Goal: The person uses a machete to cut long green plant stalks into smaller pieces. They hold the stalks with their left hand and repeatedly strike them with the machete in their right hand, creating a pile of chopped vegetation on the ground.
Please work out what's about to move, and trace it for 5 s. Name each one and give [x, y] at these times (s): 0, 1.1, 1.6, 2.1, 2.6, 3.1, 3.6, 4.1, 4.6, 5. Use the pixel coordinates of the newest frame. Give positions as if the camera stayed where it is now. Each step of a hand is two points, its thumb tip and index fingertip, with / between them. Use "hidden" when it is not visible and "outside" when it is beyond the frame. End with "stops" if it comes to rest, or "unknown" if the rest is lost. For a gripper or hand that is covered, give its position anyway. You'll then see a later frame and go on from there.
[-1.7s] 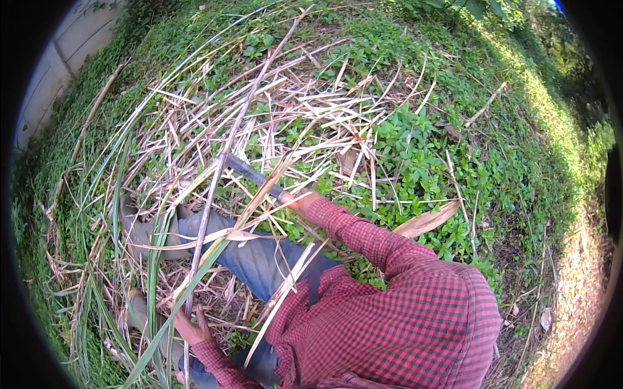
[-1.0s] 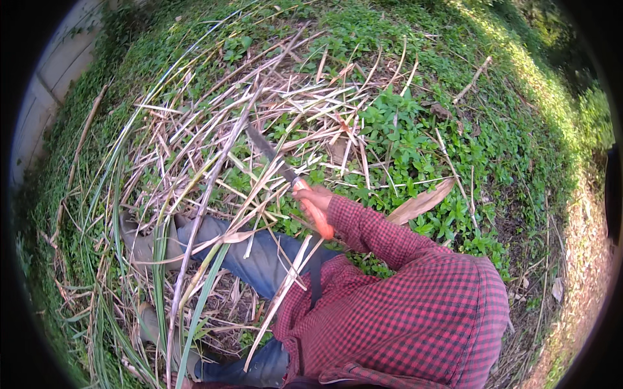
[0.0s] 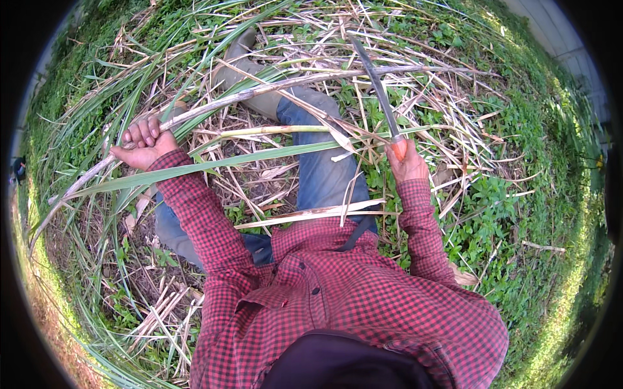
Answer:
machete with orange handle: [382, 99] [447, 107] [448, 112] [424, 107] [425, 111] [313, 107] [428, 103] [465, 103] [460, 106] [418, 106]
long cane stalk: [243, 94] [269, 113] [272, 121] [282, 107] [271, 117] [260, 93] [265, 82] [273, 103] [279, 125] [295, 128]
left hand: [108, 150]/[130, 139] [124, 175]/[135, 165] [132, 176]/[144, 166] [118, 175]/[129, 160] [119, 191]/[125, 178] [93, 194]/[117, 177] [94, 178]/[115, 160] [85, 201]/[95, 187] [65, 229]/[67, 228] [204, 142]/[195, 127]
right hand: [387, 149]/[404, 147] [447, 134]/[459, 135] [446, 138]/[458, 141] [430, 144]/[440, 139] [420, 149]/[432, 144] [366, 166]/[376, 145] [432, 152]/[443, 142] [457, 136]/[467, 134] [457, 136]/[464, 133] [426, 146]/[436, 137]

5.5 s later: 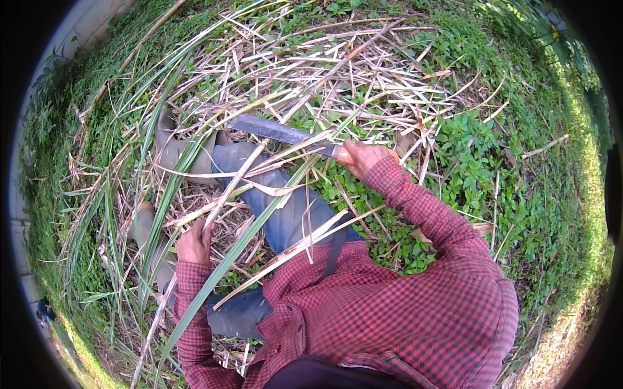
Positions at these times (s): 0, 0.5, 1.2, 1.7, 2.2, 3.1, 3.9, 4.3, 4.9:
machete with orange handle: [302, 139] [313, 119] [300, 135] [316, 124] [336, 108] [332, 104] [350, 89] [384, 76] [303, 144]
long cane stalk: [238, 176] [238, 177] [237, 191] [238, 195] [244, 203] [244, 203] [245, 201] [248, 200] [249, 191]
left hand: [210, 226]/[204, 227] [180, 282]/[174, 279] [182, 292]/[175, 295] [184, 293]/[178, 294] [181, 330]/[156, 310] [203, 271]/[206, 286] [200, 291]/[193, 287] [193, 303]/[188, 298] [215, 255]/[219, 269]
right hand: [352, 165]/[351, 145] [357, 143]/[356, 125] [353, 153]/[352, 134] [364, 147]/[362, 127] [367, 143]/[371, 128] [365, 139]/[370, 123] [376, 127]/[384, 114] [395, 109]/[403, 100] [349, 171]/[349, 150]

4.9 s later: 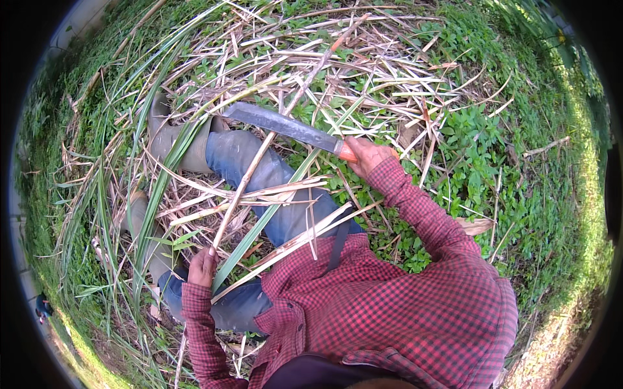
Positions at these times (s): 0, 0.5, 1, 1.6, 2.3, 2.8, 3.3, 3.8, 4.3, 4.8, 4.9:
machete with orange handle: [303, 132] [363, 77] [371, 70] [368, 73] [394, 55] [366, 80] [373, 76] [360, 87] [379, 71] [435, 79] [435, 79]
long cane stalk: [245, 181] [249, 190] [244, 194] [241, 198] [231, 178] [252, 176] [252, 182] [240, 206] [270, 162] [264, 192] [263, 190]
left hand: [210, 249]/[214, 263] [224, 246]/[222, 255] [215, 241]/[218, 257] [215, 260]/[206, 252] [205, 245]/[199, 252] [239, 206]/[231, 214] [237, 218]/[224, 217] [209, 279]/[202, 278] [229, 239]/[220, 236] [201, 286]/[193, 282] [204, 282]/[196, 277]
right hand: [351, 161]/[351, 140] [387, 114]/[394, 103] [386, 107]/[395, 98] [390, 105]/[396, 94] [393, 102]/[401, 99] [388, 140]/[398, 120] [391, 118]/[400, 104] [378, 134]/[385, 121] [391, 112]/[401, 104] [414, 93]/[417, 98] [414, 95]/[416, 100]

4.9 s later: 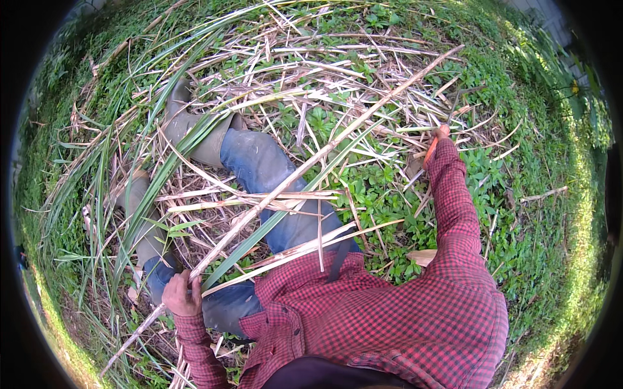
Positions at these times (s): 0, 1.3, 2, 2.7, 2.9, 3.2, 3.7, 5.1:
machete with orange handle: [449, 117] [330, 151] [357, 140] [375, 120] [427, 105] [381, 116] [414, 156] [398, 137]
long cane stalk: [273, 195] [277, 198] [283, 188] [277, 184] [238, 240] [216, 261] [203, 259] [175, 282]
left hand: [197, 274]/[190, 269] [247, 227]/[237, 228] [243, 228]/[234, 228] [215, 257]/[208, 251] [221, 260]/[216, 249] [227, 255]/[221, 249] [217, 250]/[211, 246] [258, 219]/[239, 218]
right hand: [427, 129]/[428, 134] [354, 205]/[361, 188] [392, 179]/[397, 167] [404, 158]/[409, 150] [427, 132]/[434, 132] [396, 150]/[402, 137] [378, 156]/[389, 149] [389, 163]/[398, 164]

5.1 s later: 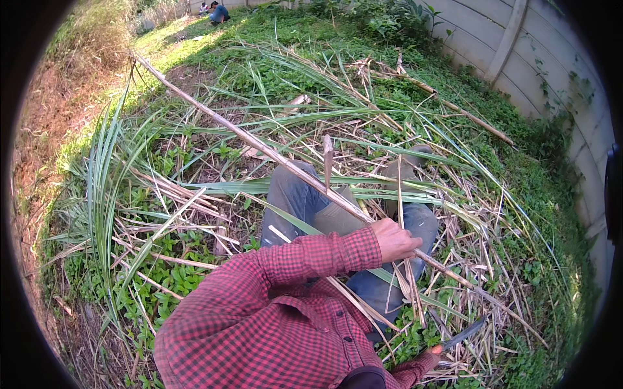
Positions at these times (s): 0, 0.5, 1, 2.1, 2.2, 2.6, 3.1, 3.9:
machete with orange handle: [456, 339] [455, 341] [469, 313] [493, 282] [467, 279] [462, 277] [446, 282] [445, 269]
long cane stalk: [336, 198] [393, 225] [377, 212] [402, 225] [406, 228] [406, 236] [401, 239] [410, 233]
left hand: [413, 255]/[408, 242] [388, 227]/[387, 218] [354, 197]/[354, 182] [383, 215]/[374, 216] [381, 216]/[369, 219] [374, 213]/[357, 214] [367, 217]/[357, 216] [365, 210]/[368, 205]
right hand: [432, 345]/[433, 353] [427, 351]/[432, 358] [465, 303]/[459, 301] [461, 310]/[470, 312] [442, 310]/[453, 312] [445, 310]/[455, 313] [436, 320]/[447, 321] [430, 311]/[440, 310]

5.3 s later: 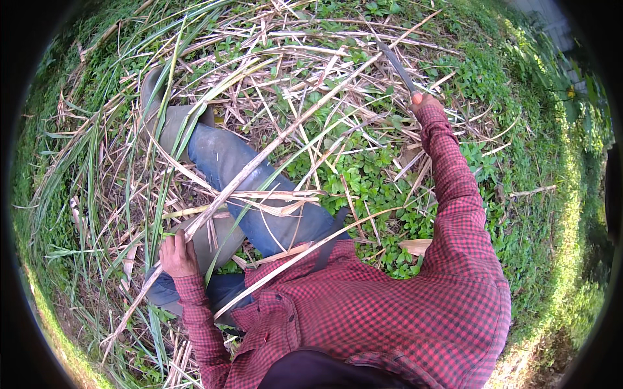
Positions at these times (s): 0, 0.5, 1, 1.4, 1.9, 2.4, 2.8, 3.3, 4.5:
machete with orange handle: [403, 75] [406, 62] [392, 54] [340, 84] [347, 79] [355, 69] [360, 30] [325, 90] [350, 113]
long cane stalk: [251, 166] [264, 170] [221, 161] [198, 193] [242, 144] [276, 116] [256, 81] [237, 132] [236, 144]
left hand: [191, 237]/[181, 227] [201, 241]/[192, 234] [212, 179]/[206, 172] [258, 151]/[254, 146] [153, 257]/[129, 244] [140, 281]/[132, 277] [128, 301]/[119, 297] [227, 148]/[219, 147] [214, 184]/[208, 188]
right hand: [411, 108]/[421, 102] [435, 86]/[436, 73] [413, 87]/[419, 74] [357, 129]/[365, 118] [333, 110]/[335, 108] [327, 82]/[326, 77] [328, 50]/[325, 45] [355, 140]/[363, 123] [362, 143]/[366, 140]

